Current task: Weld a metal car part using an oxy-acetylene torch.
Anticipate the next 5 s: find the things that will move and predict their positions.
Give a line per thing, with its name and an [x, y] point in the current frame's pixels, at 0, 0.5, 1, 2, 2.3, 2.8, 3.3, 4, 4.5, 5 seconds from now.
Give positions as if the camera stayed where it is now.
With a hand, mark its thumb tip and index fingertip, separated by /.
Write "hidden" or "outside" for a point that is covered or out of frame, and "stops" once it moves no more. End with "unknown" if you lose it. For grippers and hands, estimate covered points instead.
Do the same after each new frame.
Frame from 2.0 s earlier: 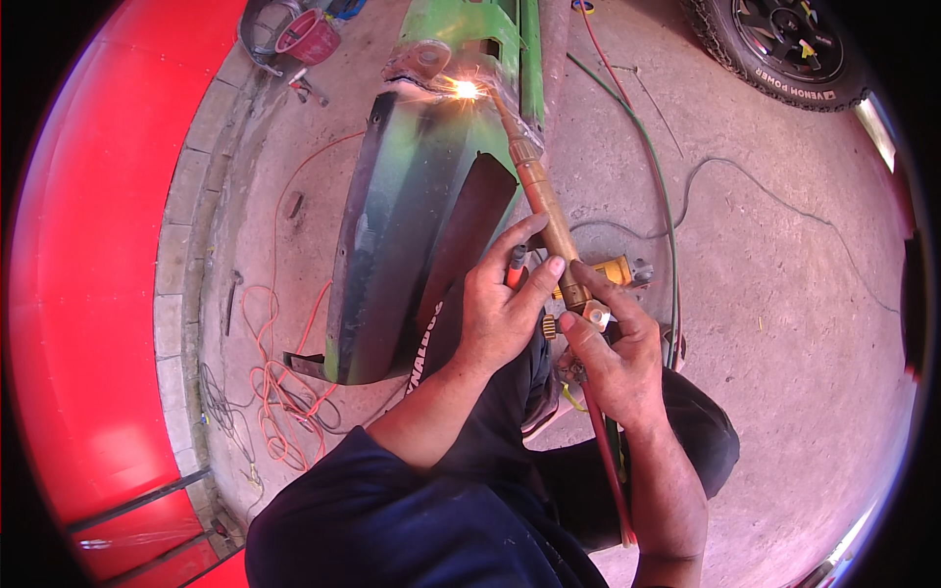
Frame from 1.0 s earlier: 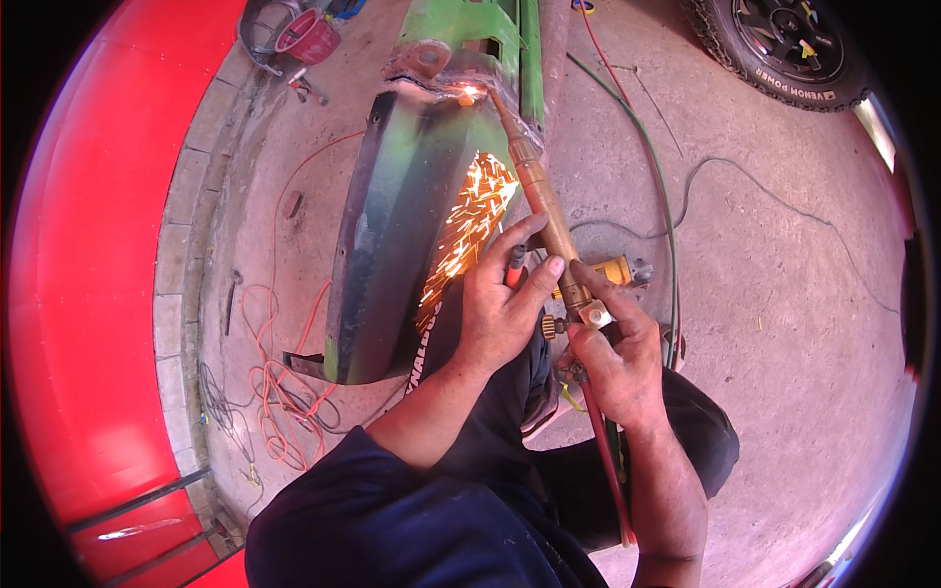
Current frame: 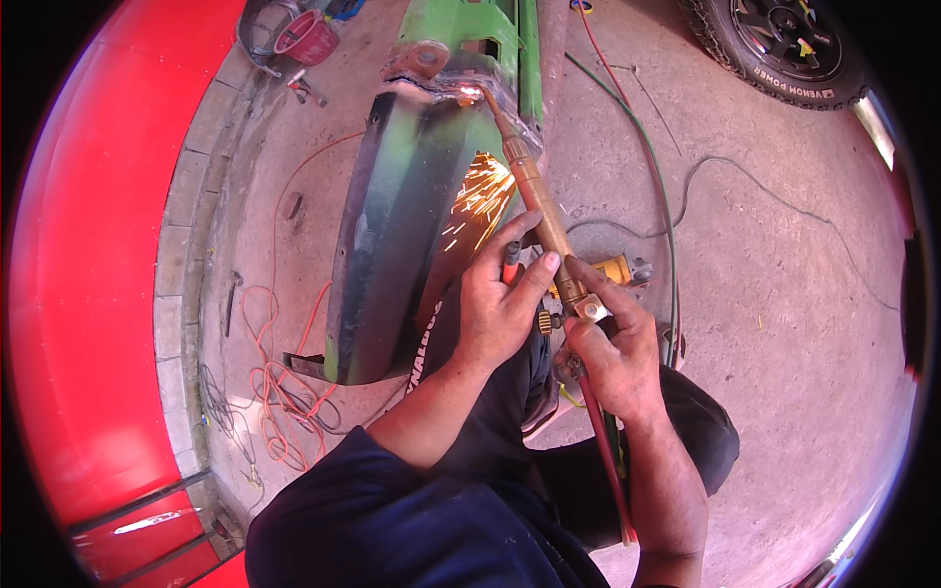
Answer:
right hand: [575, 326]/[572, 269] [573, 320]/[572, 267] [562, 312]/[570, 269] [573, 311]/[579, 269] [572, 313]/[577, 268] [575, 316]/[579, 269] [575, 316]/[580, 269] [583, 327]/[580, 271] stops

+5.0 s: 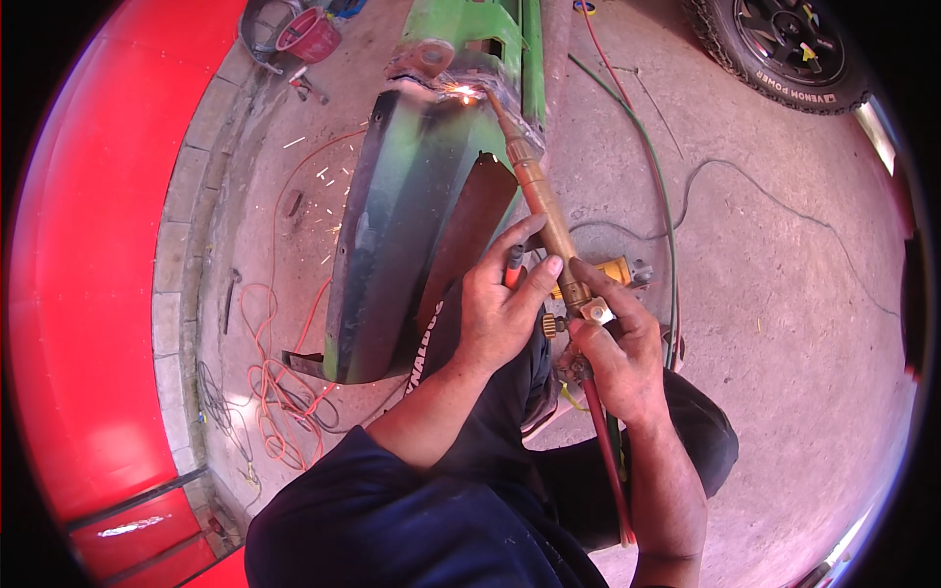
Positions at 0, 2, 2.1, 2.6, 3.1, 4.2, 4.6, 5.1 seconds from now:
small red and black lighter: [513, 266] hidden [539, 276] stops

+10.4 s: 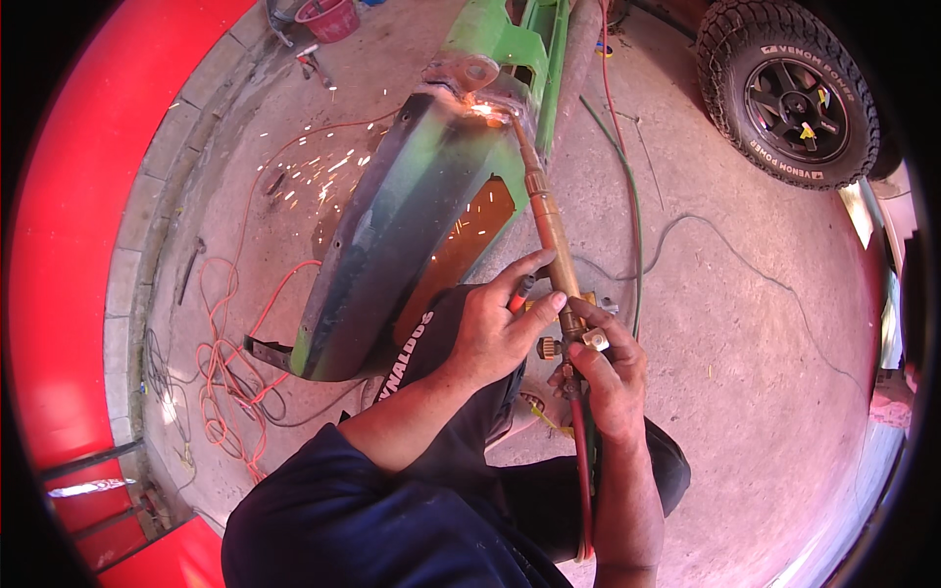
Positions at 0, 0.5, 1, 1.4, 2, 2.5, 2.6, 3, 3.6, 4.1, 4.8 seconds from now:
right hand: [580, 351]/[573, 308] [571, 343]/[571, 317] [571, 344]/[571, 308] [578, 350]/[574, 304] [567, 340]/[568, 311] [567, 341]/[567, 311] [567, 341]/[568, 309] [575, 345]/[570, 305] [573, 343]/[566, 307] [567, 336]/[569, 305] [574, 344]/[569, 299]

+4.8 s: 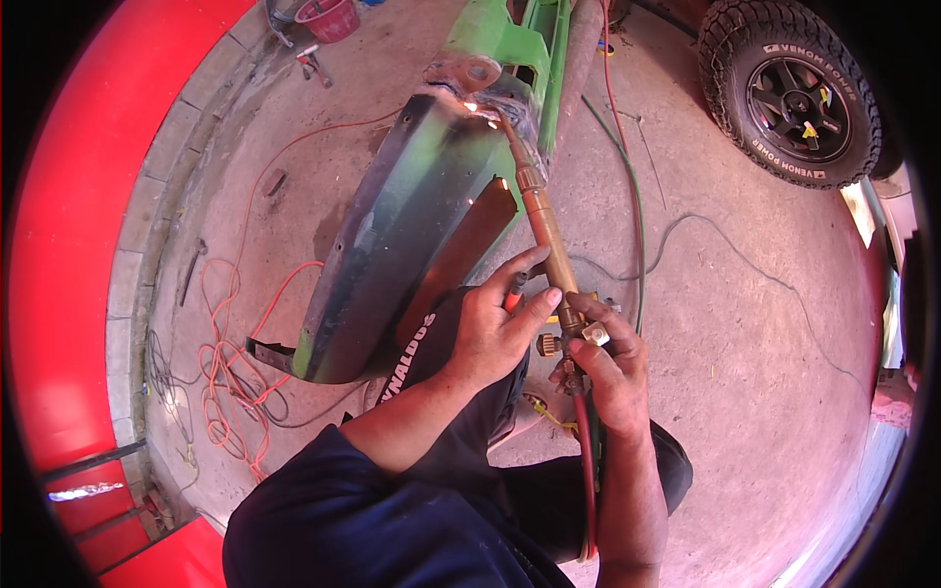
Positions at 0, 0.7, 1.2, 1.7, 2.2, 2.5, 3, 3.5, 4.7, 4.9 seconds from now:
brass oxy-acetylene torch: [545, 229] [545, 230] [544, 230] [543, 229] [544, 230] [542, 230] [573, 241] [601, 241] [572, 256] [576, 254]
small red and black lighter: [515, 291] [512, 291] [512, 291] [512, 291] [513, 291] [510, 290] [525, 321] hidden [547, 281] [550, 283]
left hand: [556, 292]/[540, 248] [554, 294]/[540, 252] [554, 293]/[540, 249] [553, 294]/[539, 250] [553, 295]/[539, 252] [552, 294]/[538, 251] [557, 320]/[547, 263] [631, 319]/[629, 285] [585, 294]/[573, 269] [585, 300]/[571, 267]
right hand: [577, 347]/[572, 301] [570, 339]/[571, 306] [581, 351]/[571, 301] [570, 338]/[569, 312] [575, 344]/[570, 303] [574, 344]/[569, 303] [611, 365]/[609, 338] [679, 374]/[674, 339] [599, 369]/[605, 339] [600, 370]/[621, 343]

